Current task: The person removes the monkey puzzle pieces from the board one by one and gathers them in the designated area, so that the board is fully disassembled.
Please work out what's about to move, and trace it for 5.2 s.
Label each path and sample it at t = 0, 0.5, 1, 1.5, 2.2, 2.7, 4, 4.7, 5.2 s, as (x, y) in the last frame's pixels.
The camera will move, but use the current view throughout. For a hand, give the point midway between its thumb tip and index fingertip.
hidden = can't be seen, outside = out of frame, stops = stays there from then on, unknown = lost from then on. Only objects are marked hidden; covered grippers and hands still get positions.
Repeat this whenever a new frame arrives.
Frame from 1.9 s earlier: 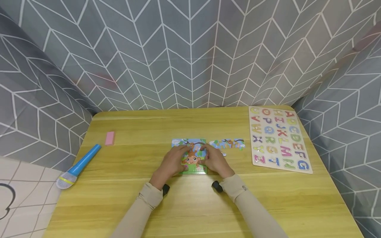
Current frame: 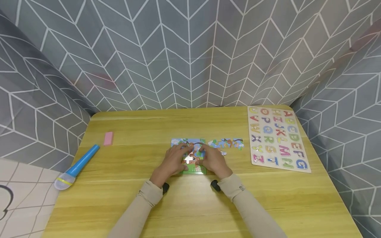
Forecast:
monkey face puzzle piece: (189, 158) (189, 157) (188, 157) (190, 156) (189, 156) (189, 156) (196, 155) (223, 155) (233, 157)
right hand: (196, 158) (189, 156) (189, 156) (188, 157) (189, 156) (190, 156) (199, 154) (224, 152) (236, 153)

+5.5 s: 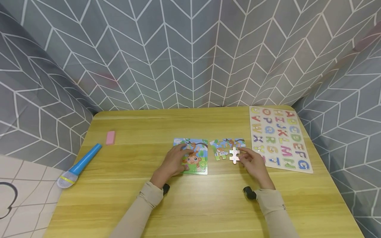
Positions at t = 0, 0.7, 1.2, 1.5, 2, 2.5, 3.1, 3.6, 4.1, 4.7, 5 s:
right hand: (238, 154) (236, 154) (222, 151) (207, 153) (198, 155) (199, 157) (199, 157) (198, 156) (196, 157) (196, 161) (196, 161)

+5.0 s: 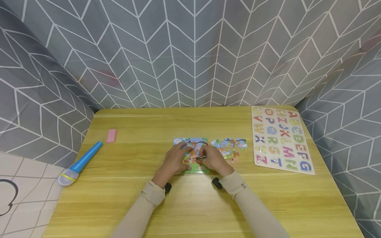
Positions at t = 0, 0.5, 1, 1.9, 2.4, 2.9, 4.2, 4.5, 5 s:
blue and green edge puzzle piece: (201, 157) (201, 155) (202, 155) (234, 154) (250, 155) (248, 157) (244, 154) stops
left hand: (191, 158) (191, 158) (191, 159) (191, 159) (191, 159) (190, 159) (184, 164) stops
right hand: (197, 161) (195, 156) (196, 153) (230, 153) (244, 154) (244, 155) (242, 154) (242, 154) (235, 149)

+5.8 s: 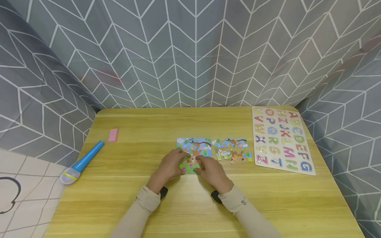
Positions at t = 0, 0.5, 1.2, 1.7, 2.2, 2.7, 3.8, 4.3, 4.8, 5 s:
green flowered corner puzzle piece: (184, 167) (185, 165) (186, 165) (186, 164) (185, 164) (185, 164) (194, 162) (211, 166) (222, 168) (224, 167)
right hand: (193, 166) (188, 166) (188, 166) (184, 165) (184, 164) (184, 163) (195, 158) (212, 162) (224, 164) (227, 163)

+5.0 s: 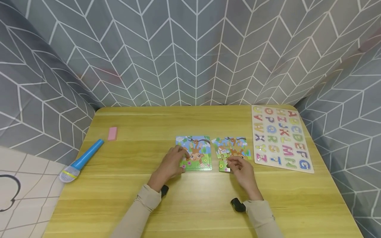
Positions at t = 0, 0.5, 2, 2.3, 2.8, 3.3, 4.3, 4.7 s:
left hand: (185, 166) (185, 166) (189, 161) (191, 163) (191, 164) (192, 163) (191, 162) (192, 160)
right hand: (227, 161) (225, 162) (210, 162) (203, 161) stops

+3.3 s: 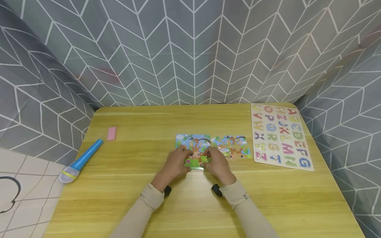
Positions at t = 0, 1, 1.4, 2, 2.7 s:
green and brown edge puzzle piece: (192, 162) (192, 160) (192, 159) (214, 178) (238, 172)
green corner puzzle piece: (203, 160) (203, 160) (204, 159) (237, 163) (248, 167)
left hand: (191, 163) (190, 161) (191, 159) (214, 178) (237, 173)
right hand: (200, 162) (199, 162) (200, 160) (238, 159) (249, 164)

